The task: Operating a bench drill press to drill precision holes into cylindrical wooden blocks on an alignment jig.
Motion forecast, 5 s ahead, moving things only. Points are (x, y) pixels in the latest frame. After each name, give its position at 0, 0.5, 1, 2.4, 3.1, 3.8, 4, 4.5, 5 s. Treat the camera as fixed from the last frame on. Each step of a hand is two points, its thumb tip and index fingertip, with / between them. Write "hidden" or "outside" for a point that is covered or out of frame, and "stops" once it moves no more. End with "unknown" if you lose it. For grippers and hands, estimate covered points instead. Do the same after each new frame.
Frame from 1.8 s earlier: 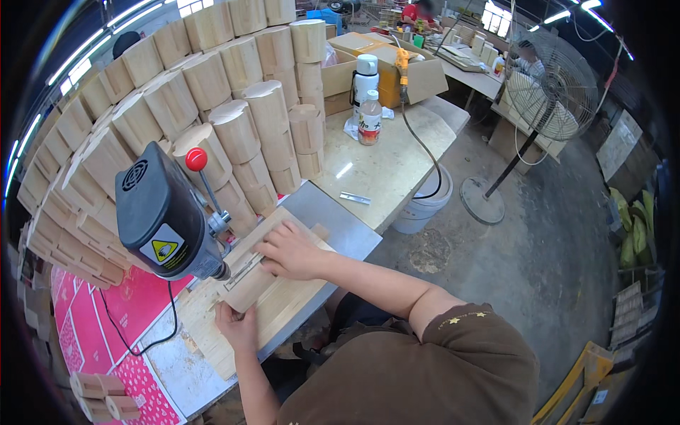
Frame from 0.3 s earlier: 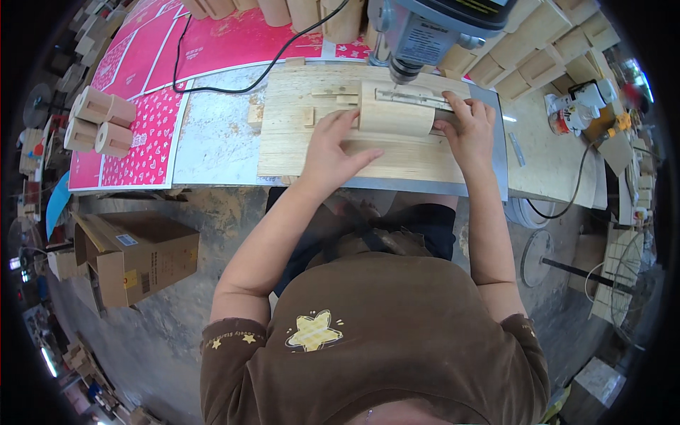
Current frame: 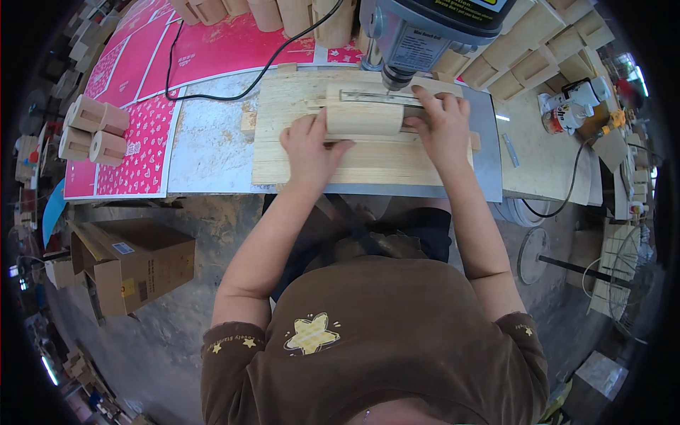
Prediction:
cylindrical wooden block: (364, 112) (362, 111) (341, 122) (356, 117) (364, 111) (296, 120) (302, 132) (373, 130) (371, 106)
sliding wooden jig with metal guide: (409, 117) (417, 117) (381, 123) (376, 106) (408, 114) (408, 122) (401, 123) (422, 133) (414, 114)
drill press feed lever with red knob: hidden hidden (462, 73) (459, 80) outside (512, 1) (512, 1) hidden hidden
left hand: (350, 148)/(329, 110) (343, 143)/(325, 109) (330, 147)/(318, 128) (353, 141)/(344, 122) (350, 139)/(340, 123) (280, 144)/(264, 146) (273, 121)/(271, 135) (348, 122)/(340, 131) (358, 147)/(333, 105)
right hand: (415, 118)/(418, 90) outside (471, 99)/(478, 106) (447, 112)/(451, 113) outside (427, 122)/(434, 105) (429, 121)/(434, 102) (421, 131)/(422, 110) (414, 118)/(415, 88)

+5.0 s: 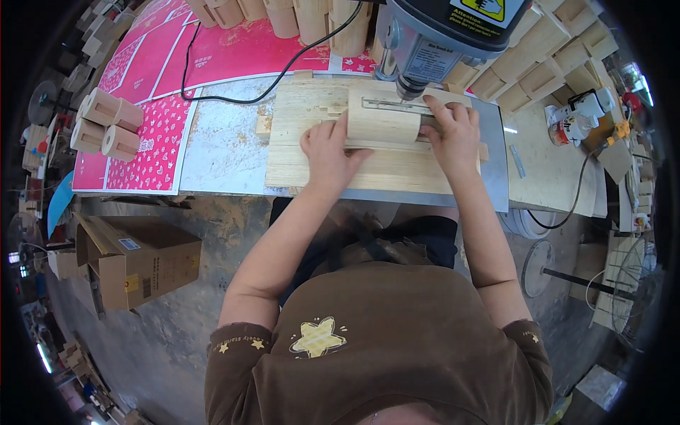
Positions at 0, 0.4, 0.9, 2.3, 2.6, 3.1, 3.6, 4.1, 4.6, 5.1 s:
cylindrical wooden block: (384, 116) (374, 117) (373, 122) (401, 122) (395, 122) (400, 121) (302, 142) (306, 138) (140, 137) (100, 130)
sliding wooden jig with metal guide: (424, 124) (424, 128) (423, 129) (443, 131) (443, 131) (445, 131) (412, 133) (402, 146) (405, 148) (412, 153)
drill press feed lever with red knob: hidden hidden (497, 77) (473, 93) (506, 65) hidden hidden hidden hidden hidden
left hand: (369, 155)/(347, 113) (359, 149)/(340, 115) (354, 151)/(338, 116) (381, 151)/(363, 115) (375, 151)/(358, 117) (376, 147)/(367, 124) (278, 128)/(279, 139) (287, 129)/(279, 141) (145, 141)/(131, 135) (100, 130)/(90, 129)
right hand: (424, 129)/(426, 99) (530, 47)/(536, 35) (511, 84)/(506, 84) (458, 119)/(455, 117) (519, 52)/(514, 48) (458, 104)/(466, 78) (445, 135)/(450, 116) (438, 146)/(445, 124) (445, 149)/(449, 127) (450, 155)/(457, 134)

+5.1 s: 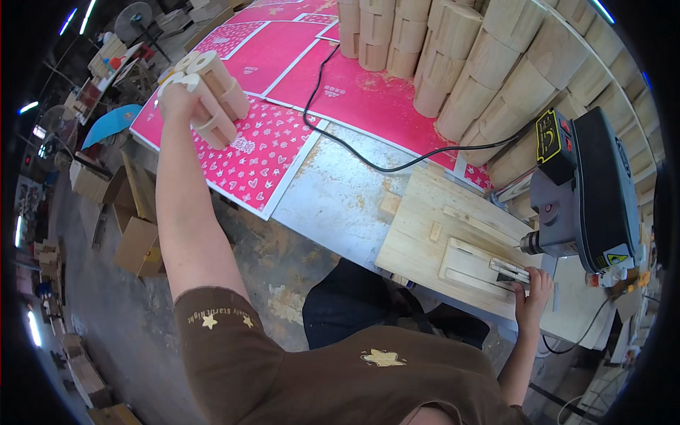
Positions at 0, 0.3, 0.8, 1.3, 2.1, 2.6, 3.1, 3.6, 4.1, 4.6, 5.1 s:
cylindrical wooden block: (456, 30) (456, 30) (456, 30) (445, 30) (454, 259) (471, 264) (504, 275) (493, 246) (481, 241) stops
sliding wooden jig with metal guide: (489, 271) (488, 272) (485, 271) (486, 271) (490, 267) (496, 270) (515, 277) (515, 257) (507, 256) stops
drill press feed lever with red knob: hidden hidden hidden (611, 208) hidden hidden hidden hidden hidden (575, 230) (551, 235)
left hand: (196, 97)/(185, 89) (198, 89)/(179, 80) (433, 42)/(404, 13) (446, 47)/(414, 16) (418, 264)/(450, 222) (435, 262)/(471, 233) (478, 284)/(489, 243) (463, 261)/(464, 227) (448, 254)/(452, 222) stops
right hand: (516, 283)/(529, 269) (514, 287)/(527, 271) (510, 284)/(524, 270) (507, 284)/(522, 268) (509, 275)/(523, 261) (511, 276)/(525, 264) (514, 277)/(527, 264) (514, 260)/(527, 235) (590, 240)/(606, 227) (592, 270)/(586, 261) (542, 270)/(541, 269)

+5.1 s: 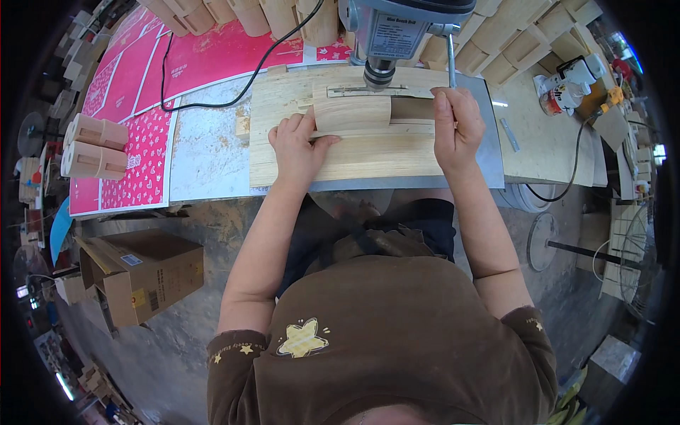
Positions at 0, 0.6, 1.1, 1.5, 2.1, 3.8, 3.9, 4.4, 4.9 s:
cylindrical wooden block: (353, 108) (379, 106) (380, 106) (372, 106) (373, 106) (354, 105) stops
sliding wooden jig with metal guide: (406, 109) (429, 109) (425, 109) (421, 108) (420, 111) (407, 109) stops
drill press feed lever with red knob: (452, 66) (451, 66) (451, 66) (476, 24) hidden hidden hidden (481, 44) (465, 62)
left hand: (335, 140)/(318, 108) (360, 138)/(343, 105) (362, 137)/(343, 103) (357, 138)/(339, 105) (354, 135)/(338, 111) (338, 142)/(319, 106) stops
right hand: (437, 97)/(435, 95) outside (437, 95)/(436, 94) (498, 5)/(490, 10) (427, 105)/(437, 91) (428, 83)/(437, 60) (497, 11)/outside (498, 41)/(487, 38) (461, 85)/(457, 88)

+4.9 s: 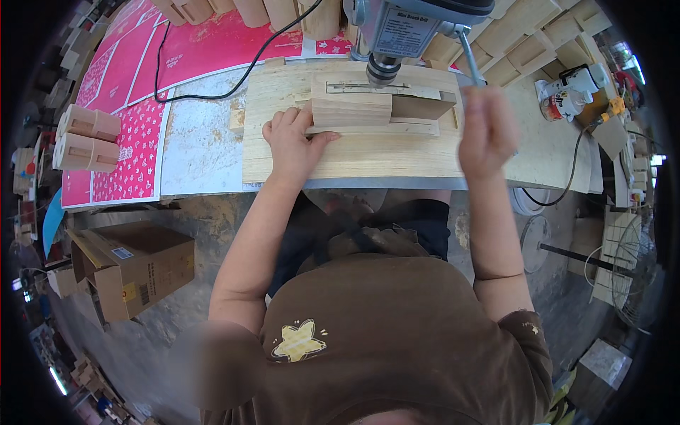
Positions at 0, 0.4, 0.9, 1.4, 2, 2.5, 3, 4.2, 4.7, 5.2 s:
cylindrical wooden block: (352, 103) (383, 102) (381, 103) (379, 103) (373, 105) (288, 131) (376, 131) (353, 103) (353, 103) (384, 102)
sliding wooden jig with metal guide: (407, 108) (433, 109) (431, 109) (431, 109) (422, 112) (390, 128) (423, 132) (409, 108) (410, 109) (435, 109)
drill press feed lever with red knob: (471, 63) (468, 65) (464, 67) (502, 9) hidden hidden hidden hidden (462, 65) (466, 62)
left hand: (333, 138)/(316, 104) (362, 135)/(345, 99) (361, 135)/(344, 101) (356, 136)/(341, 103) (349, 135)/(335, 109) (258, 114)/(262, 129) (340, 110)/(336, 126) (336, 136)/(316, 102) (337, 136)/(313, 105) (356, 134)/(341, 99)
right hand: (468, 87)/(464, 90) outside (451, 98)/(445, 95) outside (433, 107)/(437, 89) (428, 125)/(434, 104) (425, 134)/(433, 110) outside (442, 96)/(439, 94) outside

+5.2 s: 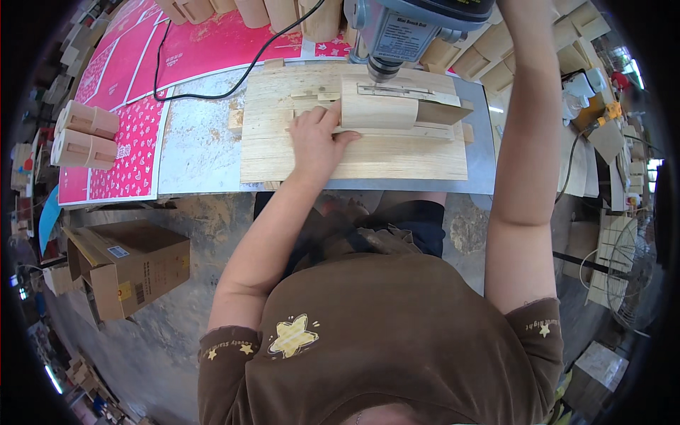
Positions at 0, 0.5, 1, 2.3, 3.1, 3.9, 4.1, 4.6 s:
cylindrical wooden block: (379, 105) (377, 106) (376, 105) (292, 143) (114, 130) (103, 124) stops
cylindrical wooden block: hidden hidden hidden hidden outside outside outside (214, 4)
sliding wooden jig with metal guide: (429, 113) (428, 113) (428, 112) (374, 134) (378, 138) (376, 142) stops
drill press feed lever with red knob: (461, 68) (466, 65) (500, 27) hidden hidden hidden hidden hidden
left hand: (351, 137)/(337, 102) (356, 138)/(341, 103) (353, 136)/(341, 102) (266, 125)/(268, 138) (121, 132)/(113, 127) (193, 26)/(172, 16) outside (228, 8)/outside
right hand: outside (463, 96)/(457, 100) (519, 9)/(510, 6) (404, 132)/(413, 111) (425, 139)/(429, 117) (419, 145)/(427, 123) (418, 145)/(426, 123) (412, 146)/(424, 126)

